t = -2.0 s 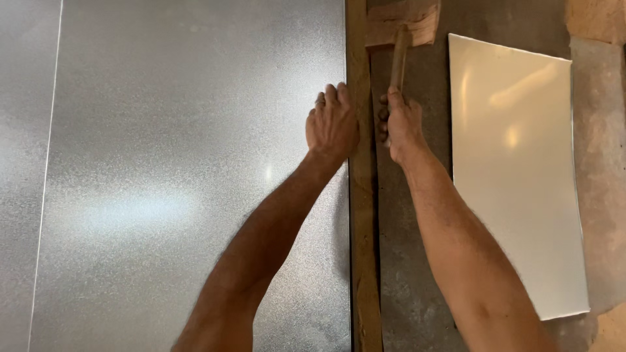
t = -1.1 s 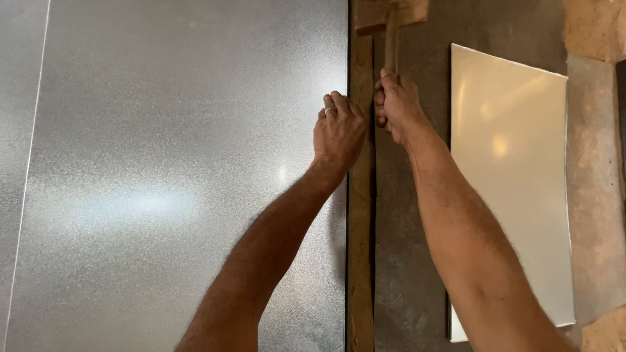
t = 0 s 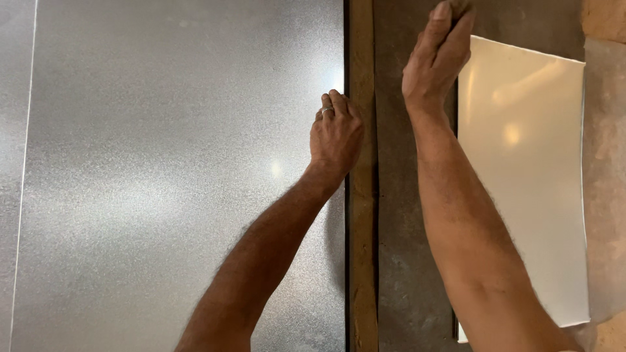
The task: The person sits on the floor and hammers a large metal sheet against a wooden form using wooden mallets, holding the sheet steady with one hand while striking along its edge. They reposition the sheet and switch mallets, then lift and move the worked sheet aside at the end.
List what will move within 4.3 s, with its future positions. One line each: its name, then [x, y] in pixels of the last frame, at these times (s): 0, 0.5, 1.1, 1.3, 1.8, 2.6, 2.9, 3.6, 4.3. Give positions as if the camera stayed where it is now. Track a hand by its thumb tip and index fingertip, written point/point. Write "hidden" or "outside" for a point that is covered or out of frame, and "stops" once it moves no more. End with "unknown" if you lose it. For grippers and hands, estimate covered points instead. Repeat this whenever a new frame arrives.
wooden mallet: [458, 5] [388, 9] [436, 14] [488, 17] [400, 17] [502, 29] [481, 44] [590, 72] [382, 56]
large galvanized metal sheet: [186, 171] [186, 163] [189, 162] [188, 161] [191, 157] stops
right hand: [433, 7]/[423, 4] [418, 4]/outside [415, 24]/[413, 41] [454, 32]/[434, 53] [427, 32]/[408, 55] [463, 25]/[446, 63] [442, 70]/[434, 74] [467, 93]/[443, 103] [397, 95]/[385, 101]

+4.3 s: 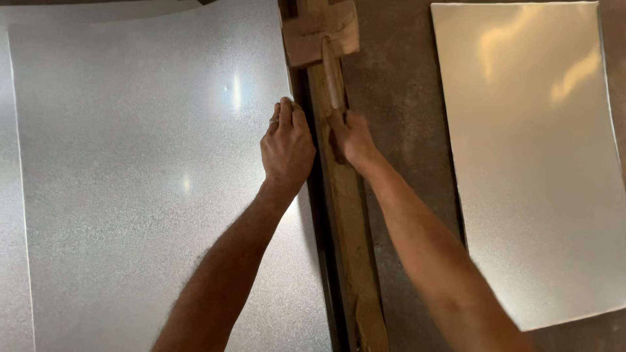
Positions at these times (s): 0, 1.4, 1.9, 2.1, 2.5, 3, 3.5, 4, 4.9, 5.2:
wooden mallet: [329, 54] [375, 20] [328, 27] [342, 59] [344, 109] [356, 145] [379, 191] [380, 231] [403, 331] [400, 346]
large galvanized metal sheet: [161, 191] [168, 187] [165, 199] [163, 201] [173, 234] [172, 240] [181, 245] [182, 240] [186, 231] [195, 237]
left hand: [297, 123]/[292, 104] [297, 127]/[291, 108] [297, 125]/[290, 104] [303, 124]/[292, 102] [319, 279]/[297, 204] [314, 283]/[295, 201] [312, 282]/[295, 199] [308, 282]/[292, 199] [293, 266]/[287, 200] [289, 268]/[281, 201]
right hand: [351, 90]/[346, 97] [358, 52]/[350, 76] [335, 50]/[332, 76] [345, 110]/[350, 131] [351, 155]/[348, 168] [355, 155]/[357, 153] [364, 202]/[366, 202] [370, 250]/[374, 248] outside/[393, 335] outside

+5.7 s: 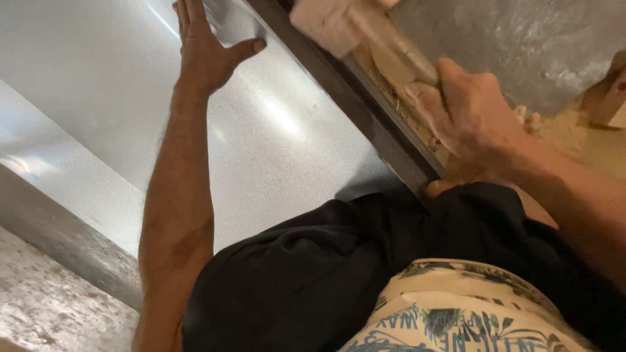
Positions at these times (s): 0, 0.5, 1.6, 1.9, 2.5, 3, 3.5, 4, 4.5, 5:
wooden mallet: [364, 22] [382, 116] outside outside outside outside outside outside outside outside
large galvanized metal sheet: [147, 68] [152, 71] [121, 50] [130, 86] [137, 87] [127, 78] [122, 69] [126, 73] [122, 70] [123, 67]
left hand: [259, 49]/outside [259, 49]/outside outside outside outside outside outside outside outside outside
right hand: [415, 96]/[429, 101] [438, 135]/[457, 120] outside outside outside outside outside outside outside outside

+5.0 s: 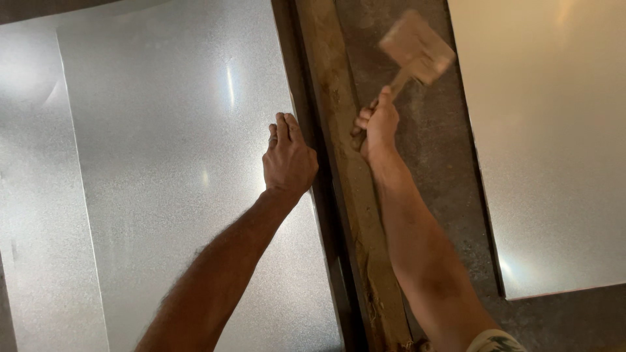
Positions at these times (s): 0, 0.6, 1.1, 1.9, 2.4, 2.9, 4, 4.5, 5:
wooden mallet: [409, 66] [343, 106] [521, 128] [387, 145] [422, 139] [418, 118] [398, 79] [369, 208] [501, 241]
large galvanized metal sheet: [193, 181] [190, 190] [192, 197] [191, 191] [191, 188] [190, 185] [191, 176] [206, 183] [205, 171]
left hand: [301, 147]/[284, 119] [310, 197]/[293, 130] [311, 197]/[294, 131] [311, 197]/[294, 129] [311, 198]/[295, 130] [312, 199]/[296, 129] [311, 198]/[296, 130] [303, 190]/[308, 145] [306, 187]/[312, 141]
right hand: [375, 92]/[360, 107] [371, 132]/[371, 149] [427, 184]/[412, 197] [391, 185]/[383, 202] [387, 168]/[376, 184] [392, 146]/[383, 163] [374, 108]/[363, 113] [387, 261]/[393, 270] [452, 278]/[430, 282]

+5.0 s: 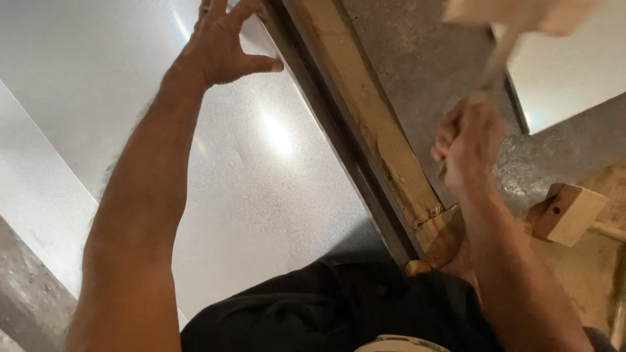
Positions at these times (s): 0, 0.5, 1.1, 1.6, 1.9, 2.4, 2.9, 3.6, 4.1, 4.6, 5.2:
wooden mallet: [511, 34] [343, 67] [344, 18] [366, 60] [474, 98] [527, 126] [393, 82] [537, 101] [386, 107] [561, 141] [444, 123]
large galvanized metal sheet: [161, 83] [155, 71] [153, 60] [161, 107] [201, 159] [207, 157] [193, 144] [202, 149] [193, 136] [201, 151] [204, 151]
left hand: [279, 70]/[267, 11] [278, 76]/outside [276, 75]/outside [294, 87]/[270, 25] [353, 192]/[313, 127] [351, 188]/[310, 122] [349, 191]/[306, 125] [348, 191]/[307, 125] [346, 190]/[307, 123] [344, 189]/[304, 123] [339, 185]/[326, 124]
right hand: [460, 104]/[438, 119] [401, 84]/[389, 114] [371, 69]/[368, 83] [380, 120]/[381, 133] [465, 116]/[451, 133] [500, 150]/[462, 162] [394, 114]/[391, 138] [486, 143]/[463, 162] [417, 140]/[411, 155] [497, 176]/[475, 189] [449, 183]/[439, 189]

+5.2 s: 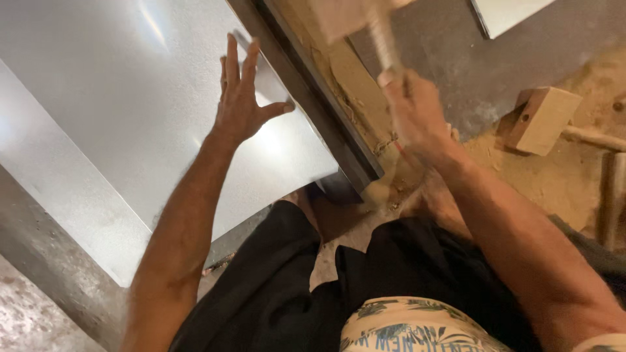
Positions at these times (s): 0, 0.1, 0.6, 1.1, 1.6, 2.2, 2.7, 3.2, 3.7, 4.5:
wooden mallet: [376, 22] [486, 53] [367, 133] [505, 102] [364, 115] [365, 71] [420, 17] outside hidden hidden
large galvanized metal sheet: [142, 68] [150, 80] [165, 78] [161, 75] [151, 64] [142, 63] [133, 57] [125, 58] [164, 52] outside
left hand: [291, 110]/[261, 39] [287, 109]/[277, 58] [280, 106]/[271, 67] [280, 108]/[271, 70] [284, 109]/[272, 58] [289, 117]/[240, 41] [292, 117]/[242, 42] [296, 112]/[245, 39] [159, 200]/[132, 219] [307, 146]/[317, 148]
right hand: [389, 88]/[385, 99] [441, 91]/[420, 106] [432, 140]/[419, 163] [432, 133]/[415, 158] [394, 135]/[390, 142] [372, 116]/[384, 139] [392, 55]/[383, 72] [292, 33]/[319, 39] [310, 99]/[327, 93] [441, 87]/[416, 86]

